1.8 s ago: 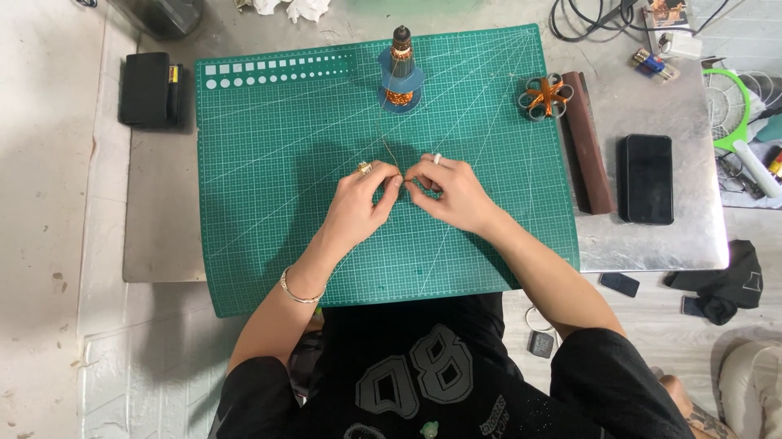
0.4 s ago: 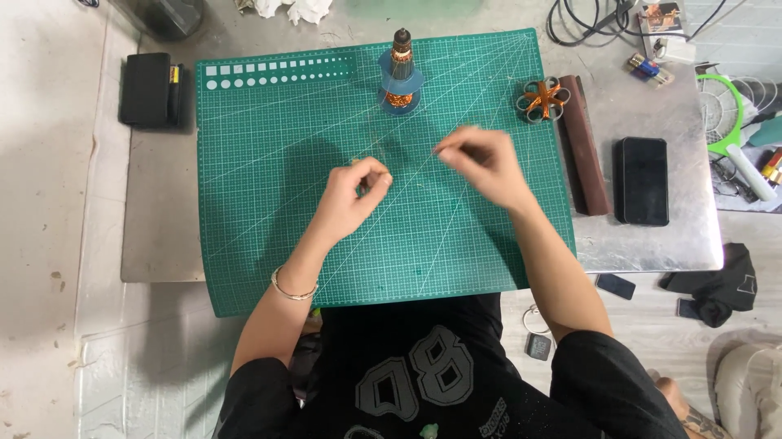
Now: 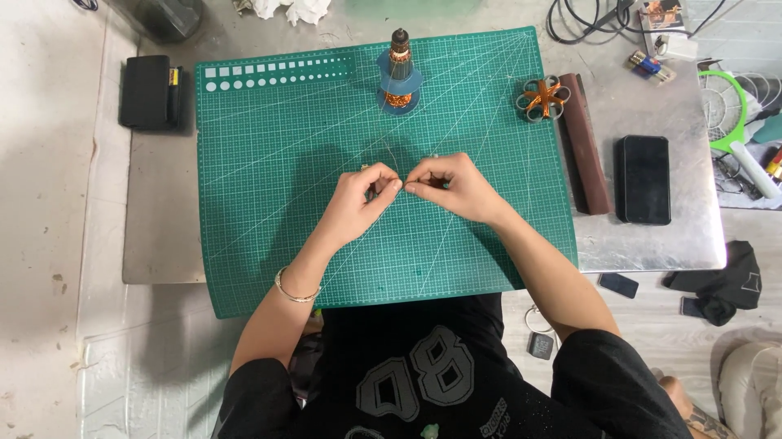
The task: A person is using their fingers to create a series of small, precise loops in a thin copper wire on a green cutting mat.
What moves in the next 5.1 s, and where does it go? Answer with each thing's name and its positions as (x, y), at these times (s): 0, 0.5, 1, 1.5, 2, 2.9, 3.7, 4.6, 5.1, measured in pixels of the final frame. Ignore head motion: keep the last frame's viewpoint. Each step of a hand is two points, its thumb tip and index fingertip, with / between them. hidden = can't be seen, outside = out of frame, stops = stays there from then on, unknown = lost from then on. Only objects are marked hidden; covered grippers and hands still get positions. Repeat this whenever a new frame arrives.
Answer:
right hand: (410, 188)/(402, 185) (411, 185)/(405, 183) (411, 186)/(404, 184) (408, 187)/(401, 185) (410, 187)/(401, 185) (402, 202)/(395, 203) (414, 195)/(414, 202) (424, 201)/(423, 209) (425, 187)/(424, 191)

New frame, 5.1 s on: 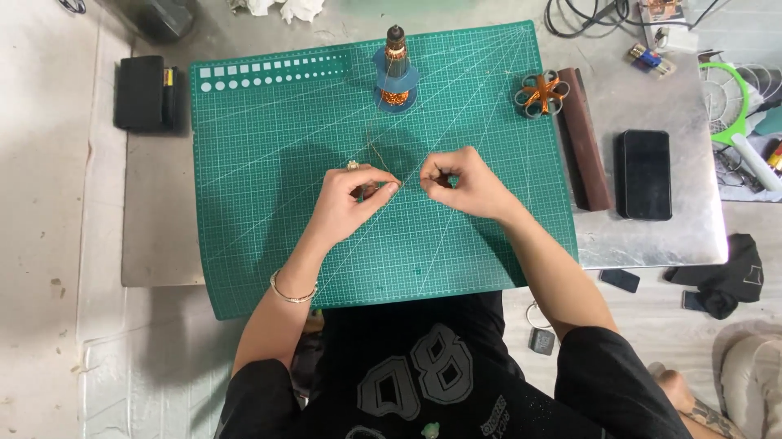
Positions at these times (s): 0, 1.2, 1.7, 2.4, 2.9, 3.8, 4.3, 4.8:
thin copper wire: (393, 176) (398, 197) (398, 198) (399, 199) (394, 187) (395, 172) stops
left hand: (395, 187)/(400, 185) (392, 209)/(397, 209) (393, 210)/(398, 209) (395, 210)/(398, 209) (390, 197)/(396, 194) (387, 183)/(392, 179) (392, 183)/(398, 177) (394, 182)/(399, 181)
right hand: (424, 185)/(423, 189) (404, 202)/(405, 202) (404, 199)/(404, 203) (405, 202)/(407, 205) (403, 193)/(398, 189) (406, 183)/(394, 182) (410, 188)/(402, 189) (407, 191)/(399, 193)

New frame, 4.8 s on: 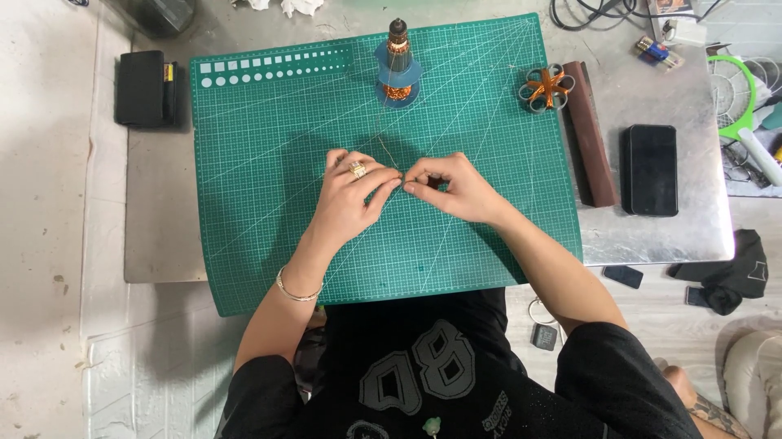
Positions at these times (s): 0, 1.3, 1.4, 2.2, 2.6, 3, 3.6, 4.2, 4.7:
thin copper wire: (400, 172) (383, 174) (382, 174) (404, 186) (404, 187) (404, 189) (405, 194) stops
left hand: (396, 178)/(401, 177) (374, 170)/(383, 188) (373, 171)/(381, 187) (401, 196)/(406, 202) (399, 195)/(406, 198) (399, 196)/(406, 198) (400, 200)/(406, 206) stops
right hand: (409, 187)/(401, 189) (431, 177)/(430, 186) (438, 171)/(438, 180) (413, 186)/(407, 186) (410, 186)/(407, 185) (409, 188)/(408, 188) (410, 193)/(407, 195) (409, 195)/(406, 195) (410, 200)/(406, 201)

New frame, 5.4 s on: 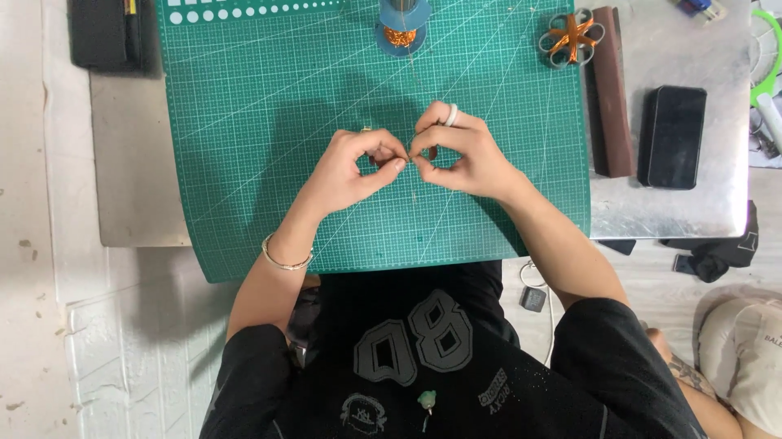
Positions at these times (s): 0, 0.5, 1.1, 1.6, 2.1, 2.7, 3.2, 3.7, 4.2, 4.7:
thin copper wire: (408, 156) (409, 156) (408, 153) (405, 145) (406, 149) (409, 142) (405, 143) (402, 137) (405, 141) (407, 143)
left hand: (401, 163)/(410, 161) (398, 165)/(409, 163) (399, 159)/(405, 158) (397, 155)/(403, 152) (396, 153)/(404, 149) (397, 155)/(405, 152) (403, 158)/(407, 159) (401, 152)/(408, 151) (403, 145)/(407, 141) (402, 145)/(406, 142)
right hand: (414, 155)/(409, 157) (415, 155)/(412, 157) (414, 152)/(411, 154) (419, 149)/(426, 123) (410, 155)/(409, 160) (413, 160)/(413, 167) stops

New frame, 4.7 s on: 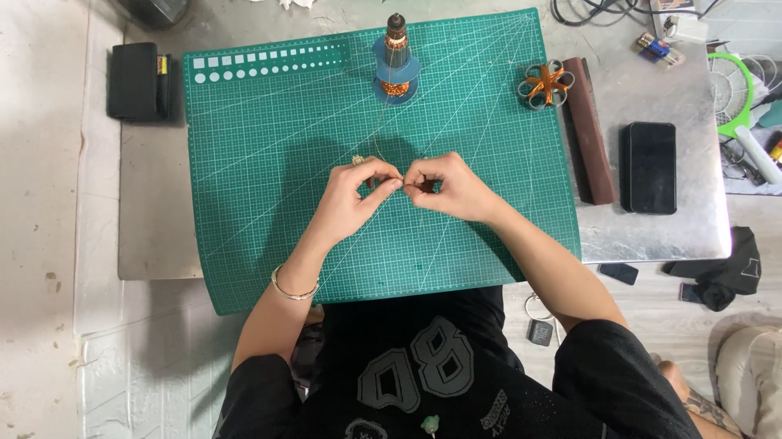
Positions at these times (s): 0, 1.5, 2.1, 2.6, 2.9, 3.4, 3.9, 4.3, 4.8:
right hand: (409, 192)/(411, 196) (404, 184)/(399, 182) (406, 179)/(401, 180) (404, 186)/(397, 181) (404, 185)/(397, 182) (404, 188)/(393, 180) (404, 189)/(398, 181) (404, 185)/(398, 179) (403, 193)/(393, 185)

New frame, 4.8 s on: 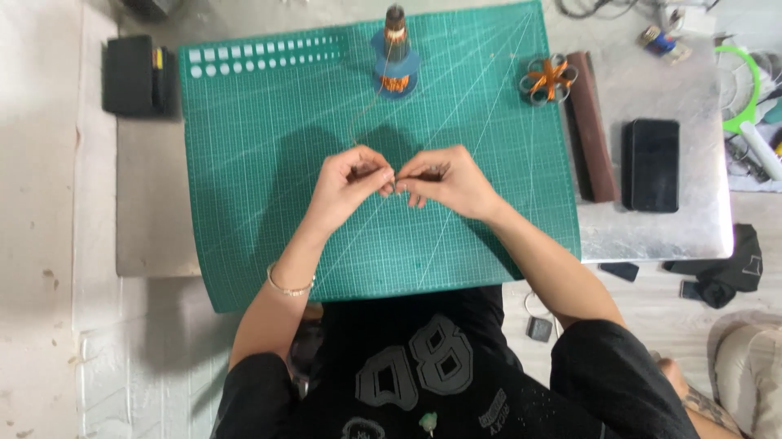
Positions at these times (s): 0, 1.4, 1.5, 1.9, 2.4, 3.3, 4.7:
thin copper wire: (395, 179) (392, 173) (394, 174) (401, 167) stops
left hand: (391, 174)/(393, 173) (387, 162)/(386, 161) (387, 162)/(387, 160) (389, 166)/(394, 162) (393, 166)/(400, 164) (390, 161)/(395, 179) (393, 172)/(394, 197)
right hand: (403, 189)/(393, 181) (399, 191)/(390, 187) (400, 187)/(394, 184) (413, 177)/(407, 180) (413, 176)/(407, 177) (422, 162)/(413, 161) (434, 138)/(436, 146)

